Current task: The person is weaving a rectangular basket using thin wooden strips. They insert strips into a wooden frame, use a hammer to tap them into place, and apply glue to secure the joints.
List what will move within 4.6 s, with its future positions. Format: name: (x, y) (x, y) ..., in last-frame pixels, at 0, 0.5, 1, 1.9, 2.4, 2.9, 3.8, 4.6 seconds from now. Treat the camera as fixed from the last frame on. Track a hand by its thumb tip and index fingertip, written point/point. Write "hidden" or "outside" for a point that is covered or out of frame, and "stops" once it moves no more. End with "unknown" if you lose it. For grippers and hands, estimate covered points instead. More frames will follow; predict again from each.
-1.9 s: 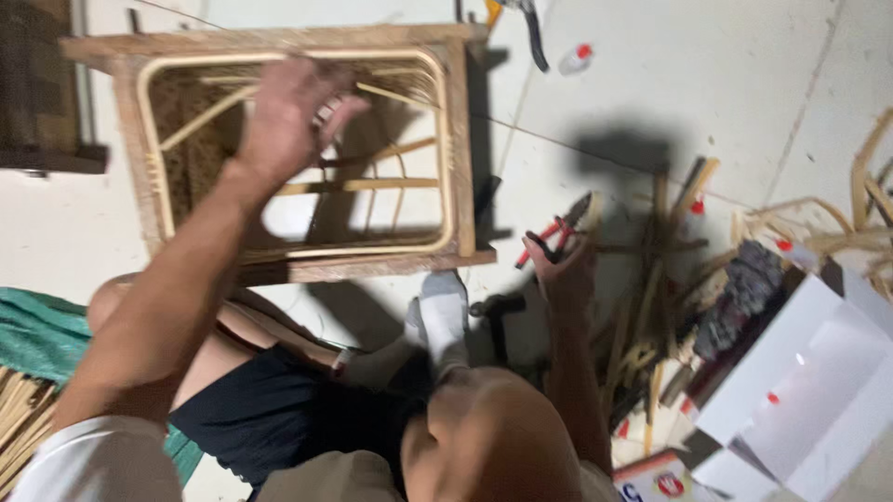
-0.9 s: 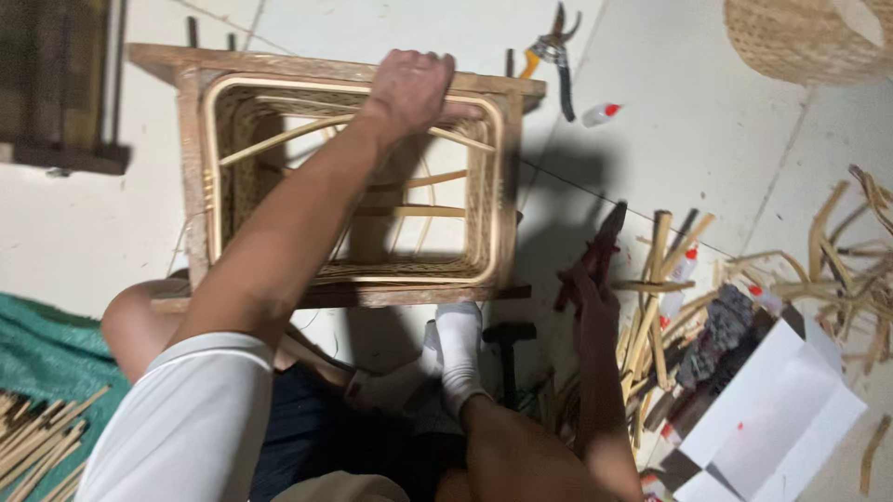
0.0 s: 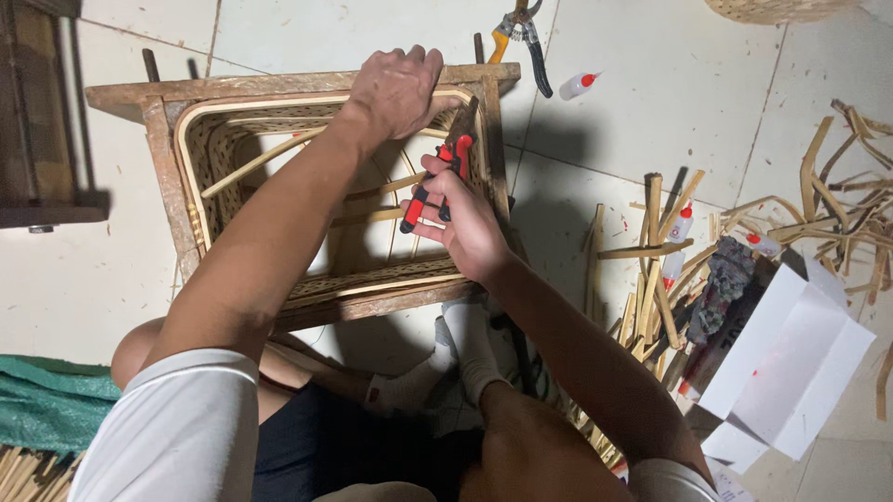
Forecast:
rectangular woven basket in wooden frame: (332, 192) (326, 191) (324, 189) (298, 193) (348, 167) (332, 169) hidden (325, 187)
red and black pliers: (446, 159) (447, 156) (454, 159) (539, 248) (546, 222) stops
thin bamboo strip: hidden hidden hidden hidden (557, 298) (557, 298) (517, 266) (445, 168)
left hand: (459, 101)/(423, 69) (459, 103)/(422, 71) (458, 101)/(421, 69) (415, 125)/(360, 94) (304, 211)/(280, 170) (223, 232)/(193, 227) unknown
right hand: (434, 181)/(423, 160) (428, 175)/(420, 155) (442, 181)/(423, 178) (529, 271)/(543, 255) (643, 234)/(644, 230) (610, 213)/(639, 194) (518, 274)/(521, 260) (266, 91)/(256, 91)

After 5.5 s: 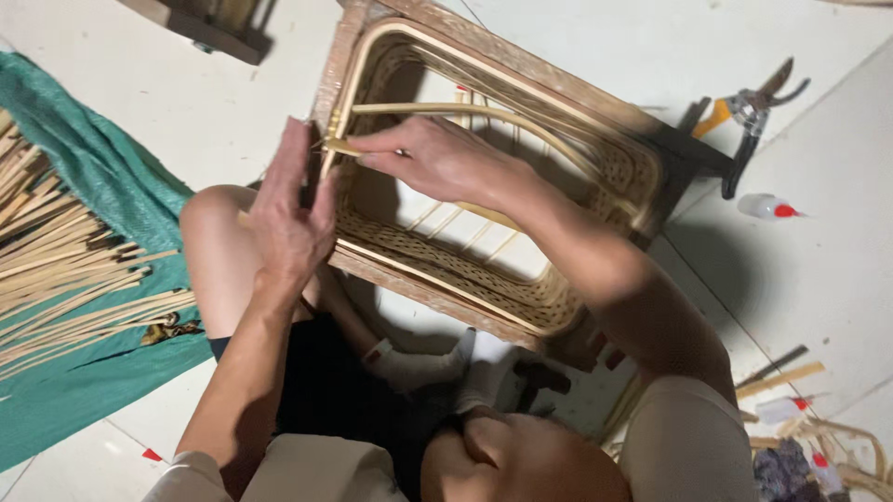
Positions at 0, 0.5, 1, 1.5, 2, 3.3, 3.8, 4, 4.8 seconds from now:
rectangular woven basket in wooden frame: (481, 170) (481, 181) (476, 174) (496, 185) (468, 177) (458, 188) (464, 181) (464, 179) (471, 175)
thin bamboo strip: (467, 174) (461, 183) (452, 187) (532, 195) stops
flat bamboo strip: hidden hidden (797, 422) (785, 418) (761, 363) (347, 172) (336, 178) (331, 178) (441, 190)
left hand: (329, 174)/(298, 126) (342, 191)/(352, 160) (349, 163)/(342, 196) (418, 236)/(410, 197) (480, 321)/(484, 280) (320, 182)/(284, 151) (314, 186)/(297, 146) (313, 189)/(309, 154) (338, 188)/(294, 125)
right hand: (387, 172)/(369, 161) (357, 165)/(377, 174) (354, 144)/(377, 129) (723, 351)/(731, 358) (755, 356)/(754, 345) (345, 171)/(327, 156) (361, 185)/(348, 171) (362, 186)/(352, 172) (419, 191)/(432, 144)

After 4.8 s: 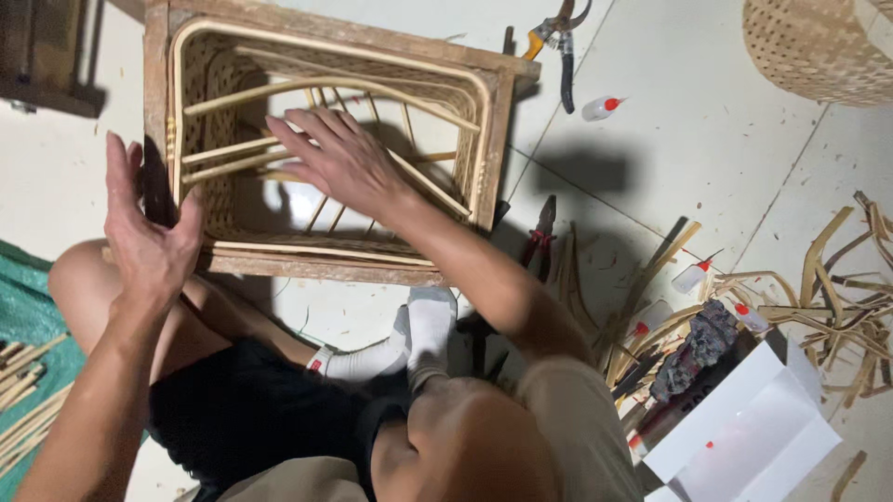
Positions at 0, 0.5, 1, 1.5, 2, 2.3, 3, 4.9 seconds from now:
rectangular woven basket in wooden frame: (329, 142) (328, 145) (327, 142) (349, 145) (349, 147) (350, 152) (330, 144) (327, 157)
dark metal hammer: (480, 337) (480, 337) (487, 329) (595, 277) (492, 80) (435, 19) (491, 73) (489, 332)
flat bamboo strip: (286, 155) (351, 145) stops
left hand: (193, 194)/(111, 140) (438, 91)/(405, 17) (435, 89)/(378, 40) (460, 84)/(410, 37) (460, 87)/(410, 33) (445, 78)/(402, 52) (440, 81)/(409, 48) (439, 95)/(398, 51)
right hand: (283, 173)/(273, 121) (527, 286)/(536, 269) (559, 303)/(560, 300) (572, 275)/(557, 294) (497, 107)/(497, 98) (433, 61)/(433, 31) (502, 150)/(507, 117) (559, 121)/(588, 83)

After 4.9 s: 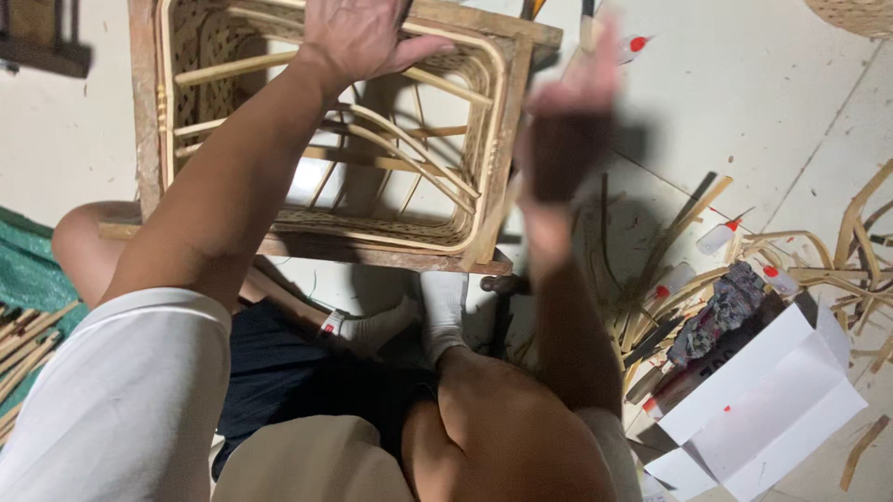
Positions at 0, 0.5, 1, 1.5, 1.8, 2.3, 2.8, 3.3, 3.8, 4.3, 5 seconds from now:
rectangular woven basket in wooden frame: (328, 125) (326, 128) (325, 130) (320, 121) (337, 131) (363, 146) (327, 138) (346, 138) (336, 133) (347, 127) (351, 118)
flat bamboo strip: (537, 139) (456, 160) (446, 159) (452, 155) (448, 159) (479, 168) (469, 125) stops
flat bamboo strip: hidden hidden hidden hidden hidden hidden hidden hidden (606, 292) (481, 156) (408, 127)
right hand: (576, 75)/(609, 28) (492, 52)/(506, 18) (449, 72)/(458, 43) (440, 76)/(443, 48) (430, 75)/(436, 41) (465, 89)/(464, 62) (532, 254)/(538, 233) (611, 273)/(620, 263) (587, 272)/(590, 270) (516, 71)/(549, 28) (417, 31)/outside

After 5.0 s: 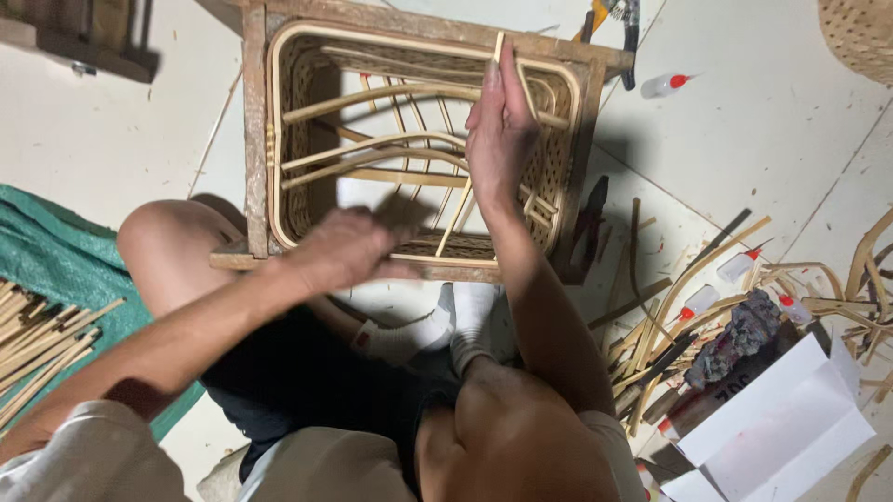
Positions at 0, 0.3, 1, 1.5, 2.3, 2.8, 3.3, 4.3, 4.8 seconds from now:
rectangular woven basket in wooden frame: (419, 146) (411, 144) (390, 139) (389, 188) (410, 189) (421, 125) (425, 123) (399, 141) (424, 150)
dark metal hammer: (529, 323) (529, 323) (529, 323) hidden hidden hidden hidden hidden (547, 312)
flat bamboo strip: (474, 160) (471, 159) (656, 86) hidden hidden hidden hidden hidden hidden
flat bamboo strip: hidden hidden hidden hidden outside (526, 124) (515, 116) (466, 149) (484, 140)
right hand: (497, 75)/(512, 40) (484, 71)/(494, 41) (596, 135)/(622, 98) (638, 161)/(644, 151) outside (510, 42)/outside (502, 63)/(507, 25) (477, 101)/(485, 64) (538, 320)/(551, 312)

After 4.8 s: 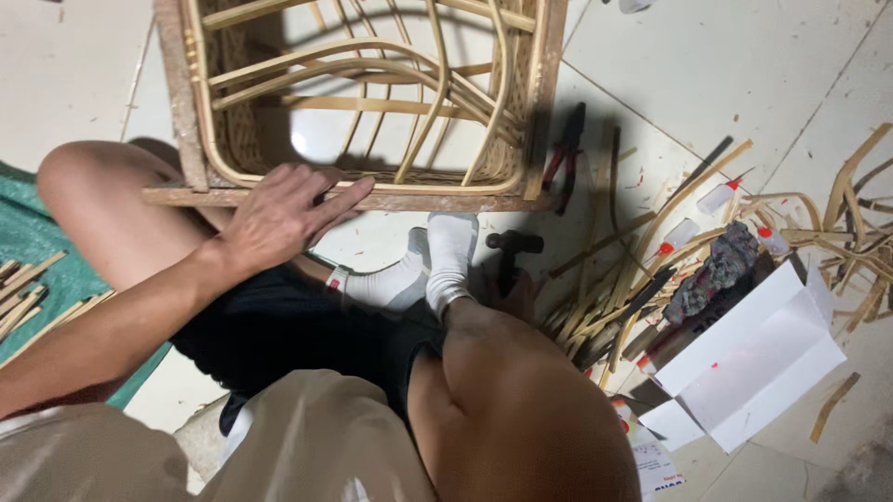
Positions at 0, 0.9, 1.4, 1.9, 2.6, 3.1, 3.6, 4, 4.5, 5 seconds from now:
rectangular woven basket in wooden frame: (363, 70) (347, 74) (348, 75) (339, 63) (335, 74) (323, 59) (325, 59) (313, 54) (337, 42) (366, 71)
dark metal hammer: (511, 259) (419, 210) (469, 195) (538, 205) (343, 205) (209, 196) outside outside (557, 224) (610, 179)
left hand: (333, 214)/(365, 179) (330, 220)/(360, 184) (331, 221)/(359, 185) (336, 214)/(359, 174) (256, 219)/(245, 179) (53, 171)/(69, 147) (207, 95)/(103, 31) (213, 92)/(96, 19) (293, 218)/(264, 152) outside
right hand: (501, 267)/(514, 259) (435, 240)/(435, 205) (490, 231)/(488, 208) (538, 230)/(537, 228) (372, 236)/(364, 195) (263, 223)/(230, 182) outside outside (553, 221)/(552, 217) (589, 208)/(591, 193)

